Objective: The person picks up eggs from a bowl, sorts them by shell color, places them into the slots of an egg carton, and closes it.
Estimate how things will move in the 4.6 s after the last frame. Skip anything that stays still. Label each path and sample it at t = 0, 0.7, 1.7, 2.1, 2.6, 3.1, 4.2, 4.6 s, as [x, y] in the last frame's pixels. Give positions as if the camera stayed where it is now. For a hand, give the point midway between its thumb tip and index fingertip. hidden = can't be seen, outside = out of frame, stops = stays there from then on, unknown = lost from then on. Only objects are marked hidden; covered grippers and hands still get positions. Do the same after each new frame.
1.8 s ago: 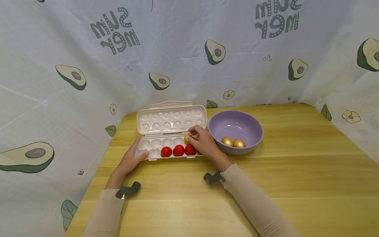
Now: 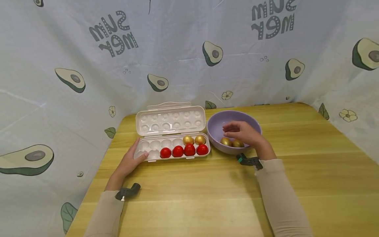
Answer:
golden egg: [226, 142] [226, 142] [227, 139] [227, 137] [226, 134] [226, 132] [223, 123] [221, 120]
right hand: [231, 133] [230, 140] [231, 141] [231, 139] [231, 136] [231, 133] [228, 122] [226, 118]

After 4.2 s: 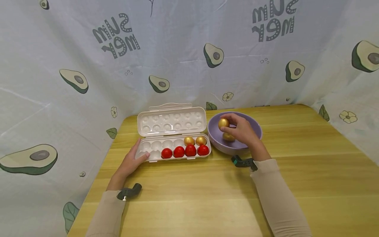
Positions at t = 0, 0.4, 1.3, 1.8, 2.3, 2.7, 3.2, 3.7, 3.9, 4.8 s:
golden egg: [223, 124] [221, 121] [206, 122] [197, 125] [189, 123] [184, 125] [180, 130] [180, 134] [179, 135] [179, 138]
right hand: [228, 123] [227, 119] [212, 121] [201, 124] [194, 122] [189, 123] [184, 129] [183, 133] [183, 134] [183, 138]

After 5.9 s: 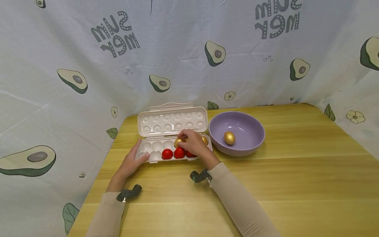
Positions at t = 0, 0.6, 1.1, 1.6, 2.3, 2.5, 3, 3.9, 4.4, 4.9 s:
right hand: [184, 141] [183, 141] [183, 140] [184, 137] [199, 122] [206, 119] [220, 118] [236, 122] [237, 125] [237, 129]

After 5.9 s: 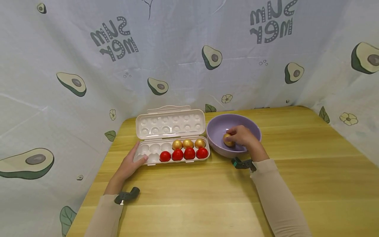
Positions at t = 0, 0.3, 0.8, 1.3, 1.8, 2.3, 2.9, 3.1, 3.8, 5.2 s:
golden egg: [228, 139] [227, 139] [227, 138] [227, 136] [227, 134] [225, 130] [225, 126] [225, 125] [220, 122] [208, 123]
right hand: [233, 137] [232, 137] [233, 136] [233, 134] [233, 132] [232, 129] [232, 125] [231, 124] [227, 121] [215, 122]

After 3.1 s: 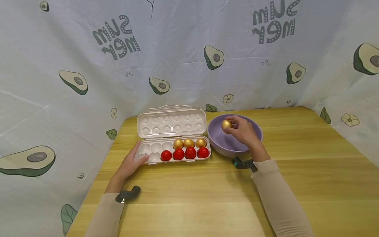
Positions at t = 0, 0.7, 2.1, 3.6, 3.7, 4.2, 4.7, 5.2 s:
golden egg: [226, 125] [222, 122] [210, 122] [186, 126] [184, 126] [176, 127] [170, 132] [168, 135]
right hand: [233, 124] [228, 121] [216, 122] [192, 124] [190, 124] [182, 126] [177, 131] [174, 135]

